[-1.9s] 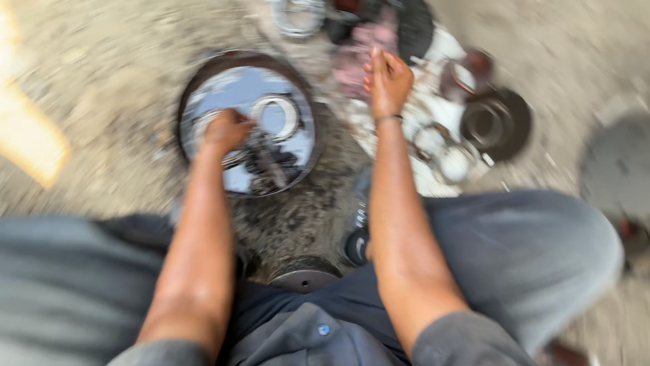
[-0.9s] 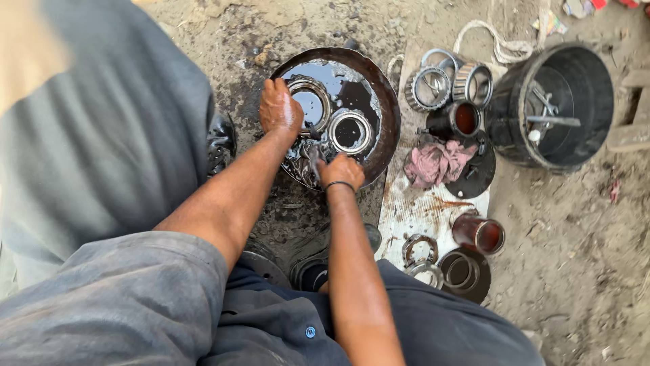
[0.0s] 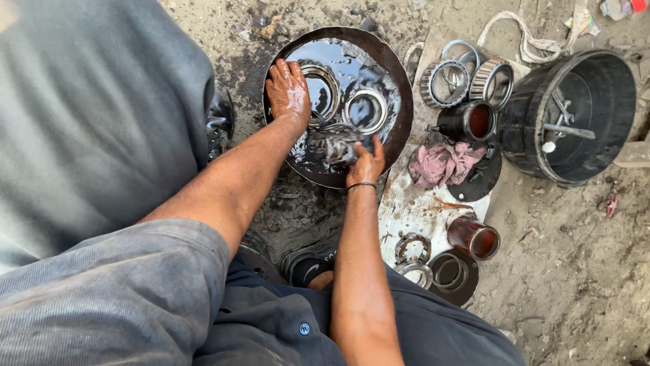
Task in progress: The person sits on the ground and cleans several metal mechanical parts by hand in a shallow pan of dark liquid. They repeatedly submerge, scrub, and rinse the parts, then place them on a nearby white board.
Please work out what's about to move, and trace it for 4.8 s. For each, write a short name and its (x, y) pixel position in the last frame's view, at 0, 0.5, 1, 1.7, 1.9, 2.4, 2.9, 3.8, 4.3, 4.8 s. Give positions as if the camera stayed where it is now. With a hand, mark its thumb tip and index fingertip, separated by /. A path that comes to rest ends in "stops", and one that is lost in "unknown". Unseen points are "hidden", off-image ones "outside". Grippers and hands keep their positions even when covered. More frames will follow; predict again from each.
dark oil-soaked rag: (335, 145) (329, 152) (347, 150) (347, 150) (347, 150) (347, 150) (347, 150) (345, 151) stops
left hand: (294, 84)/(288, 64) (299, 94)/(299, 67) (310, 105)/(302, 75) (314, 104)/(302, 70) (313, 104)/(303, 73) (315, 104)/(303, 75) (312, 104)/(303, 72) (368, 107)/(355, 118) (350, 118)/(338, 128) (344, 113)/(334, 120)
right hand: (357, 144)/(376, 133) (322, 153)/(340, 135) (295, 145)/(298, 138) (294, 151)/(301, 148) (295, 147)/(298, 137) (302, 148)/(306, 143) (318, 166)/(324, 155) (362, 127)/(367, 123) (353, 128)/(350, 128) (355, 126)/(356, 136)

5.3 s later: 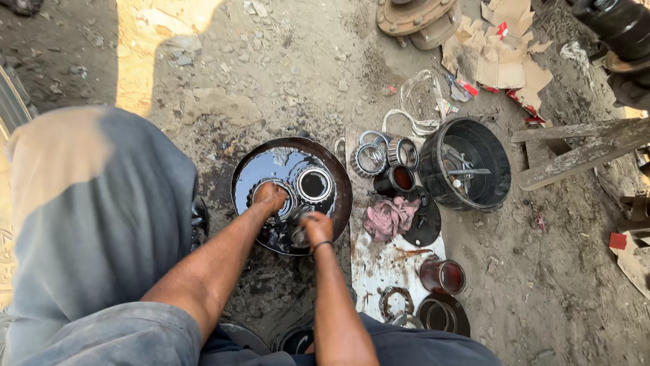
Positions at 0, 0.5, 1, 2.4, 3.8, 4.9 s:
dark oil-soaked rag: (300, 228) (306, 211) (305, 213) (301, 210) (309, 213) (298, 178)
left hand: (281, 193)/(278, 197) (302, 194)/(302, 203) (299, 197)/(300, 206) (286, 181)/(282, 179) (267, 220)/(261, 215) (293, 187)/(295, 194)
right hand: (301, 217)/(302, 214) (318, 195)/(315, 196) (315, 204)/(319, 202) (316, 203)/(310, 202) (290, 235)/(304, 211) (300, 160)/(321, 155)

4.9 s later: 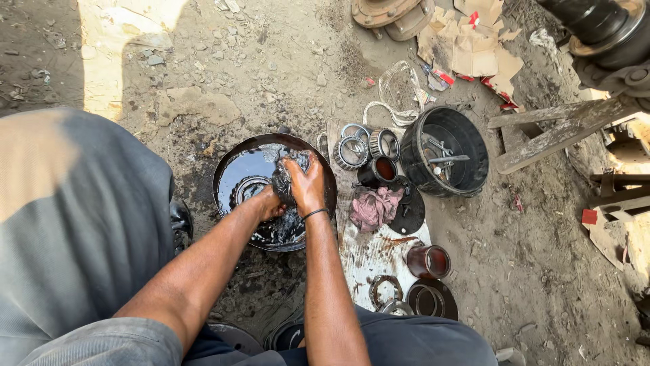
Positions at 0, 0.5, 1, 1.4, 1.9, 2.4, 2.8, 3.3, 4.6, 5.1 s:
large tapered roller bearing: (251, 193) (251, 193) (251, 193) (251, 193) (251, 193) (251, 193) (251, 193) (251, 193) (281, 199) (272, 193)
dark oil-soaked rag: (287, 178) (299, 205) (284, 224) (293, 227) (293, 227) (293, 227) (293, 227) (293, 227) (315, 221) (309, 221)
small metal bolt: hidden hidden hidden (308, 195) (305, 190) (310, 169) (335, 198) (387, 290) hidden hidden
left hand: (285, 187)/(288, 194) (268, 185)/(267, 184) (302, 190)/(298, 191) (302, 182)/(305, 185) (269, 206)/(262, 199) (267, 230)/(256, 217) (257, 235)/(249, 224) (254, 233)/(249, 224) (283, 234)/(280, 218) (281, 167)/(276, 186)
right hand: (288, 159)/(309, 153) (293, 200)/(307, 196) (306, 186)/(297, 188) (312, 187)/(306, 190) (306, 176)/(303, 177) (308, 180)/(307, 168) (326, 197)/(337, 190) (384, 282)/(400, 293) (297, 236)/(310, 217) (288, 233)/(308, 209)

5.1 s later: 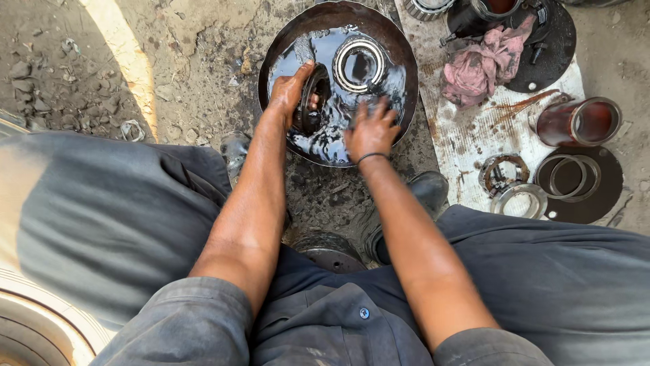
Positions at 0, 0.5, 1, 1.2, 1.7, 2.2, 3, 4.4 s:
large tapered roller bearing: (313, 99) (311, 104) (328, 96) (326, 109) (337, 94) (336, 121) (347, 108) (352, 95)
dark oil-soaked rag: (368, 117) (351, 129) (333, 102) (313, 96) (306, 50) (317, 81) (326, 57) (361, 57)
left hand: (312, 62)/(317, 87) (306, 66)/(315, 90) (313, 74)/(331, 83) (328, 82)/(344, 91) (323, 86)/(336, 89) (328, 94)/(344, 97) (333, 94)/(343, 93) (331, 84)/(351, 80)
right hand: (348, 136)/(364, 101) (345, 148)/(335, 130) (333, 71)/(330, 76) (301, 88)/(324, 81) (290, 51)/(307, 42) (319, 90)/(325, 70) (320, 58)/(326, 45) (369, 35)/(372, 32)

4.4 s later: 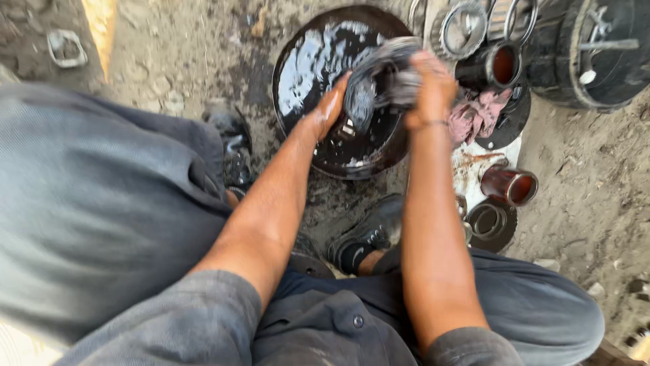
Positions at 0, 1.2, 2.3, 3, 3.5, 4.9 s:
large tapered roller bearing: (364, 100) (356, 104) (348, 117) (349, 107) (364, 100) (321, 83)
dark oil-soaked rag: (398, 73) (360, 146) (363, 62) (372, 87) (403, 82) (334, 123)
left hand: (344, 78)/(357, 80) (361, 72)/(370, 81) (344, 75)/(351, 73) (336, 69)/(346, 96) (320, 60)/(334, 85) (311, 49)/(334, 72)
right hand: (415, 57)/(415, 55) (348, 159)/(357, 143) (353, 67)/(374, 48) (352, 96)/(378, 67) (387, 95)/(400, 71) (337, 131)/(335, 118)

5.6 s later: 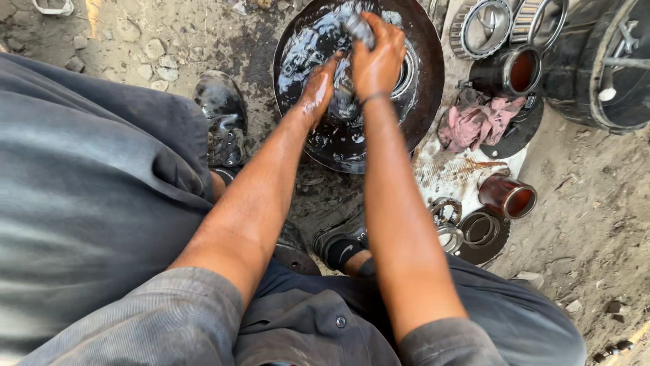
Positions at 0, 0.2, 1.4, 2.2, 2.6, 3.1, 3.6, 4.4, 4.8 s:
large tapered roller bearing: (344, 86) (342, 95) hidden (336, 70) (329, 69) (332, 77) (318, 87) (335, 80) (338, 77)
dark oil-soaked rag: (356, 27) (357, 47) (332, 84) (368, 128) (366, 129) (345, 85) (322, 57) (364, 48) (333, 115)
left hand: (338, 56)/(350, 62) (338, 64)/(347, 62) (331, 60)/(344, 79) (325, 22)/(341, 56) (305, 18)/(317, 45) (325, 27)/(326, 49) (313, 37)/(320, 50) (315, 39)/(317, 67) (318, 39)/(320, 59)
right hand: (364, 39)/(370, 15) (357, 50)/(361, 40) (335, 98)/(335, 73) (358, 130)/(376, 117) (348, 136)/(356, 121) (347, 99)/(344, 73) (346, 68)/(335, 48) (364, 57)/(371, 40) (345, 106)/(352, 108)

